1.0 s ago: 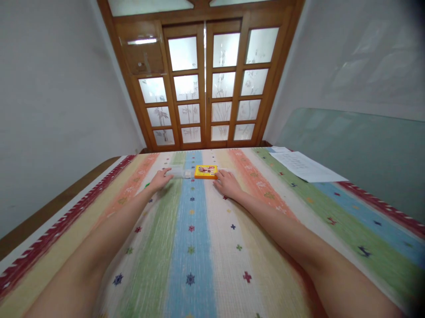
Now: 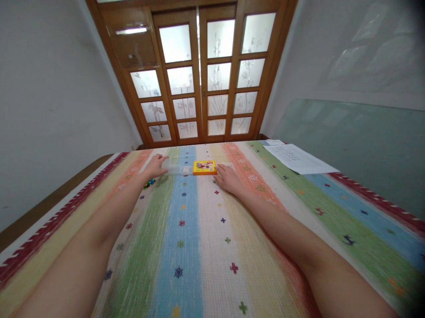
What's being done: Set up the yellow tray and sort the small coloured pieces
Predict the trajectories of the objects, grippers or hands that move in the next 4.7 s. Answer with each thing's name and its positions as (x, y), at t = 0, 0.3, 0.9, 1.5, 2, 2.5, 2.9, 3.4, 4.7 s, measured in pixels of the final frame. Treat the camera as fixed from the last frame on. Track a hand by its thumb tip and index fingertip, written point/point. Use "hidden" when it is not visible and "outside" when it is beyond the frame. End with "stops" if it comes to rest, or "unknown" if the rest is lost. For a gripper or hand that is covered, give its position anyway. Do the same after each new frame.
pile of small coloured pieces: (150, 183) (150, 183) (148, 183) (162, 186) (197, 195) stops
clear flat plastic box: (225, 167) (225, 167) (225, 167) (225, 167) (225, 167) (227, 168) (227, 168) (225, 168) (202, 177)
left hand: (166, 170)/(168, 158) (158, 173)/(160, 163) (149, 179)/(149, 178) (169, 187)/(171, 181) (205, 200)/(210, 191) (210, 199)/(216, 195) (203, 187)/(207, 186) (202, 179)/(206, 177) (206, 180)/(201, 167)
right hand: (215, 176)/(214, 168) (215, 176)/(214, 168) (215, 176)/(214, 169) (215, 176)/(213, 171) (214, 176)/(213, 171) (221, 170)/(218, 166) (227, 174)/(225, 166) (228, 170)/(230, 163) (213, 179)/(209, 176)

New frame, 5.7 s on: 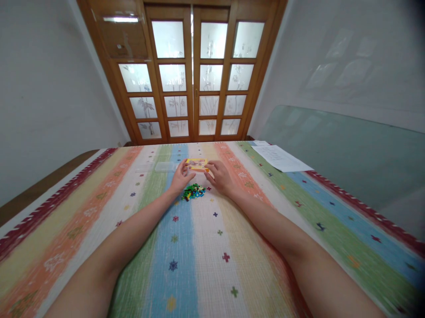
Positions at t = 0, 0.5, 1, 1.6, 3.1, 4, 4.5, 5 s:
clear flat plastic box: (198, 165) (215, 165) (216, 162) stops
left hand: (195, 172)/(188, 159) (194, 177)/(194, 164) (190, 177)/(193, 172) (186, 175)/(189, 169) (188, 169)/(185, 161) (189, 169)/(185, 163) (185, 172)/(186, 168) (190, 178)/(194, 176)
right hand: (205, 173)/(203, 167) (214, 167)/(212, 168) (221, 171)/(220, 172) (195, 173)/(192, 160) (208, 148)/(206, 141) (203, 159)/(202, 160) (203, 160)/(202, 160) (206, 162)/(203, 163)

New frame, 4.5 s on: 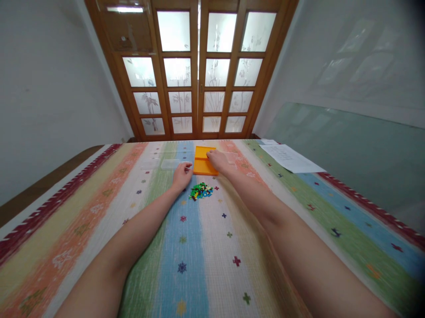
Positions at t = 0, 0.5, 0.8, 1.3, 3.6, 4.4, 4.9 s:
small clear box with white label: (187, 163) (187, 163) (187, 163) (187, 163) (186, 164) (193, 171) (187, 165)
left hand: (191, 170)/(192, 166) (197, 177)/(200, 174) stops
right hand: (210, 158)/(209, 158) (213, 161)/(210, 161) (227, 171)/(225, 168) (222, 170)/(220, 171) (193, 168)/(190, 165) (201, 158)/(197, 158) (207, 157)/(204, 159)

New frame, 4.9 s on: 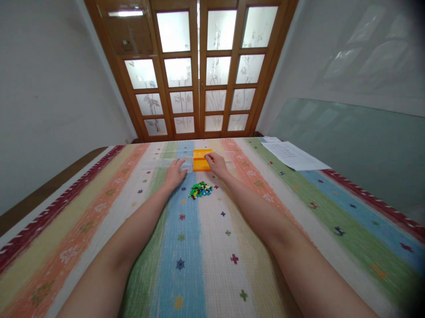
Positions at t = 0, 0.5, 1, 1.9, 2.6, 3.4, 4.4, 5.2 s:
clear hinged plastic box: (167, 163) (167, 163) (167, 163) (167, 163) (167, 163) (169, 167) (187, 165) (167, 163)
left hand: (186, 170)/(185, 161) (185, 171)/(184, 171) (186, 170)/(187, 171) (190, 174)/(193, 171) (186, 169)/(189, 163) (169, 175)/(170, 164) (191, 176)/(186, 159) (162, 169)/(159, 156)
right hand: (207, 156)/(204, 158) (203, 169)/(202, 170) (204, 168)/(202, 170) (204, 168)/(202, 169) (203, 168)/(201, 170) (197, 167)/(196, 168) (198, 161)/(195, 161) (203, 158)/(200, 159)

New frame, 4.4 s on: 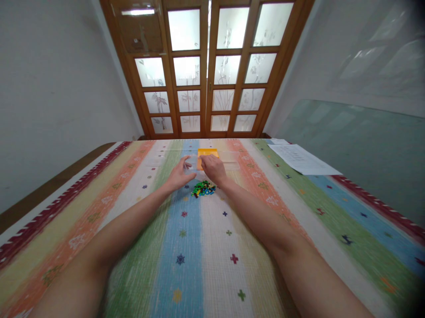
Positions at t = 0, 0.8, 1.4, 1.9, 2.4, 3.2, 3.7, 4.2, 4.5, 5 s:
clear hinged plastic box: (191, 163) (172, 160) (175, 159) stops
clear hinged plastic box: (151, 160) (151, 160) (151, 160) (151, 160) (153, 161) (159, 170) (160, 171) (164, 169) hidden hidden
left hand: (194, 174)/(191, 157) (166, 166)/(165, 153) (172, 166)/(170, 156) (171, 164)/(170, 157) (154, 166)/(154, 155) (156, 174)/(163, 165) (156, 176)/(164, 168) (171, 173)/(176, 166) (187, 172)/(190, 166) (184, 168)/(186, 168)
right hand: (203, 160)/(199, 159) (208, 157)/(204, 158) (208, 158)/(205, 161) (208, 158)/(206, 162) (199, 167)/(197, 166) (194, 173)/(190, 170) (207, 163)/(203, 161) (228, 169)/(226, 168) (226, 168)/(225, 169) (221, 169)/(219, 166)

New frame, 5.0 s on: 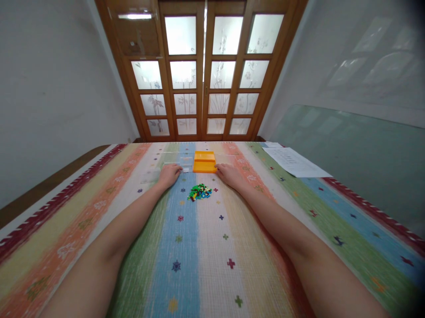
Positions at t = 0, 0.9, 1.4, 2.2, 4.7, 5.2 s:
left hand: (180, 171)/(183, 171) (178, 170)/(182, 168) (178, 171)/(180, 164) (155, 180)/(157, 168) unknown

